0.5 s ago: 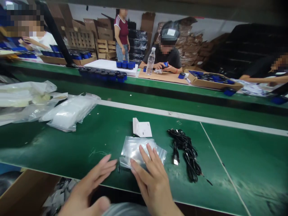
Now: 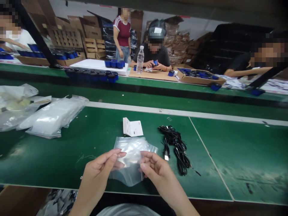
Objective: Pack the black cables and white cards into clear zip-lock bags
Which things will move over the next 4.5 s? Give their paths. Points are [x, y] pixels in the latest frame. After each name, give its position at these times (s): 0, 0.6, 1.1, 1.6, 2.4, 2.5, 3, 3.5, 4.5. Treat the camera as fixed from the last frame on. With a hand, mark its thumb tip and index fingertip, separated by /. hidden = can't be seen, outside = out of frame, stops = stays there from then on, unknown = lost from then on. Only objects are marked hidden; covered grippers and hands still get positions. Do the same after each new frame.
clear zip-lock bag: [129, 168] [118, 174] [116, 172] [121, 161] [117, 155] [117, 155] [119, 154] [117, 153] [115, 144]
white printed card: [134, 128] [134, 128] [134, 128] [134, 128] [134, 128] [134, 128] [134, 128] [132, 128] [134, 165]
left hand: [115, 154]/[119, 152] [123, 164]/[116, 153] [118, 160]/[114, 160] [128, 168]/[132, 163] [133, 162]/[131, 174] [131, 162]/[129, 174] [125, 160]/[123, 173] [124, 161]/[123, 173] [113, 147]/[114, 153]
right hand: [140, 164]/[140, 157] [134, 169]/[130, 155] [129, 166]/[127, 171] [128, 160]/[128, 168] [135, 167]/[128, 170] [135, 165]/[131, 176] [133, 143]/[134, 142] [127, 124]/[130, 127] [130, 173]/[127, 181]

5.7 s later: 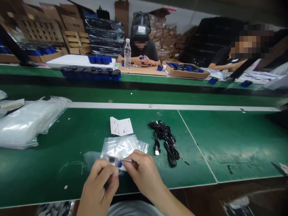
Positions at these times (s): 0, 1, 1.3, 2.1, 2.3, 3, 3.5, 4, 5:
clear zip-lock bag: [96, 158] [112, 153] [113, 153] [107, 161] [107, 159] [115, 160] [120, 177] [120, 170] [123, 175]
white printed card: [115, 161] [107, 152] [112, 152] [102, 161] [102, 158] [109, 176] [116, 192] [121, 176] [124, 183]
coiled black USB cable: [157, 145] [157, 145] [150, 139] [122, 164] [126, 166] [116, 159] [114, 173] [118, 169] [122, 172]
left hand: [113, 172]/[116, 176] [119, 165]/[120, 170] [122, 161]/[123, 165] [121, 173]/[124, 178] [119, 172]/[123, 178] [121, 175]/[127, 179] [123, 172]/[122, 167] [115, 157]/[116, 163] [117, 162]/[121, 167]
right hand: [126, 161]/[122, 166] [137, 153]/[140, 151] [152, 144]/[155, 144] [128, 170]/[126, 178] [131, 180]/[120, 172] [130, 164]/[131, 159] [128, 165]/[127, 169] [133, 158]/[133, 166] [128, 163]/[128, 171]

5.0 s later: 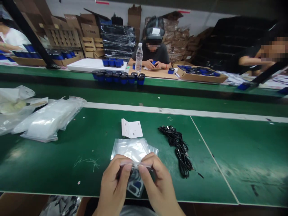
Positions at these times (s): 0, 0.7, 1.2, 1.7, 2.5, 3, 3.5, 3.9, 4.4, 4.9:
clear zip-lock bag: [135, 179] [137, 191] hidden hidden hidden hidden hidden hidden hidden hidden
white printed card: [135, 187] [138, 198] hidden hidden hidden hidden hidden hidden hidden hidden
coiled black USB cable: [135, 175] [134, 189] hidden hidden hidden hidden hidden hidden hidden hidden
clear zip-lock bag: hidden hidden [137, 161] [136, 162] [129, 163] [127, 161] [120, 156] [120, 155] [120, 155] [111, 152]
white printed card: hidden hidden [132, 129] [132, 129] [132, 129] [132, 129] [132, 129] [132, 129] [129, 129] [140, 141]
left hand: [129, 165]/[133, 170] [134, 172]/[135, 179] unknown
right hand: [140, 167]/[140, 175] [140, 173]/[137, 180] [145, 154]/[149, 142] [140, 158]/[142, 145] [130, 162]/[133, 167] [134, 170]/[133, 175] [135, 170]/[128, 156] [140, 160]/[139, 168] [118, 124]/[128, 116] [142, 140]/[144, 147]

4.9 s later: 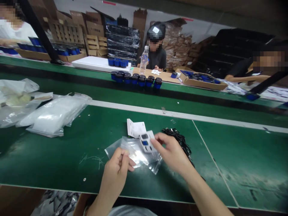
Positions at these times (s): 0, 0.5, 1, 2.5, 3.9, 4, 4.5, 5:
clear zip-lock bag: [118, 150] [118, 139] [127, 145] [134, 152] [135, 153] [135, 154] [137, 158] [141, 173]
white printed card: [147, 142] [132, 176] [137, 174] [128, 152] hidden hidden hidden hidden
coiled black USB cable: [188, 162] [188, 162] [188, 162] [188, 159] [141, 158] [138, 160] [136, 160] [134, 173]
left hand: [128, 152]/[129, 159] [119, 150]/[121, 156] [127, 157]/[130, 165] [146, 165]/[145, 172] [142, 175]/[146, 184] [142, 175]/[146, 183] [144, 182]/[149, 192] [142, 179]/[135, 176]
right hand: [150, 140]/[152, 148] [129, 186]/[140, 157] [147, 179]/[140, 171] [190, 151]/[192, 157] [148, 172]/[146, 177] [147, 173]/[144, 181] [153, 165]/[157, 160] [156, 169]/[148, 161]

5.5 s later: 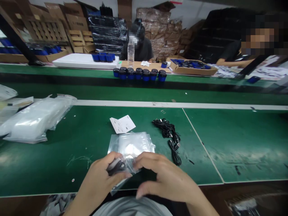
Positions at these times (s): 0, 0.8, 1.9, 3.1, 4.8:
clear zip-lock bag: [124, 169] [126, 173] [132, 171] [126, 171] hidden
white printed card: [118, 185] [125, 180] [133, 179] [127, 177] hidden
coiled black USB cable: [117, 166] [124, 164] [128, 164] [123, 168] hidden
left hand: [128, 171]/[124, 165] [127, 159]/[127, 164] [123, 156]/[129, 160] [120, 157]/[125, 161] [97, 188]/[99, 166]
right hand: [135, 187]/[131, 175] [135, 159]/[135, 162] [131, 157]/[132, 158] [135, 159]/[135, 168] [140, 143]/[144, 132]

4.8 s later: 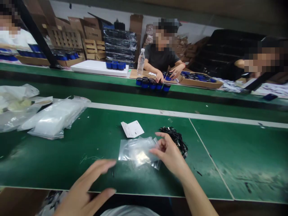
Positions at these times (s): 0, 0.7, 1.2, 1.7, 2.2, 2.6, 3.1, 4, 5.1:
clear zip-lock bag: [140, 151] [136, 161] [135, 155] [142, 162] [143, 160] [143, 164] [143, 163] [146, 160] [144, 164]
left hand: [111, 188]/[113, 166] [140, 168]/[139, 160] [135, 166]/[135, 148] [144, 168]/[146, 162] [142, 167]/[144, 157] [143, 169]/[148, 164] [143, 165]/[146, 165] [145, 166]/[149, 161] [145, 167]/[146, 171]
right hand: [150, 148]/[154, 138] [138, 158]/[141, 163] [140, 161]/[141, 162] [145, 163]/[149, 167] [146, 160]/[148, 165] [146, 159]/[144, 165] [146, 161]/[145, 165] [149, 160]/[145, 165] [147, 167]/[144, 172]

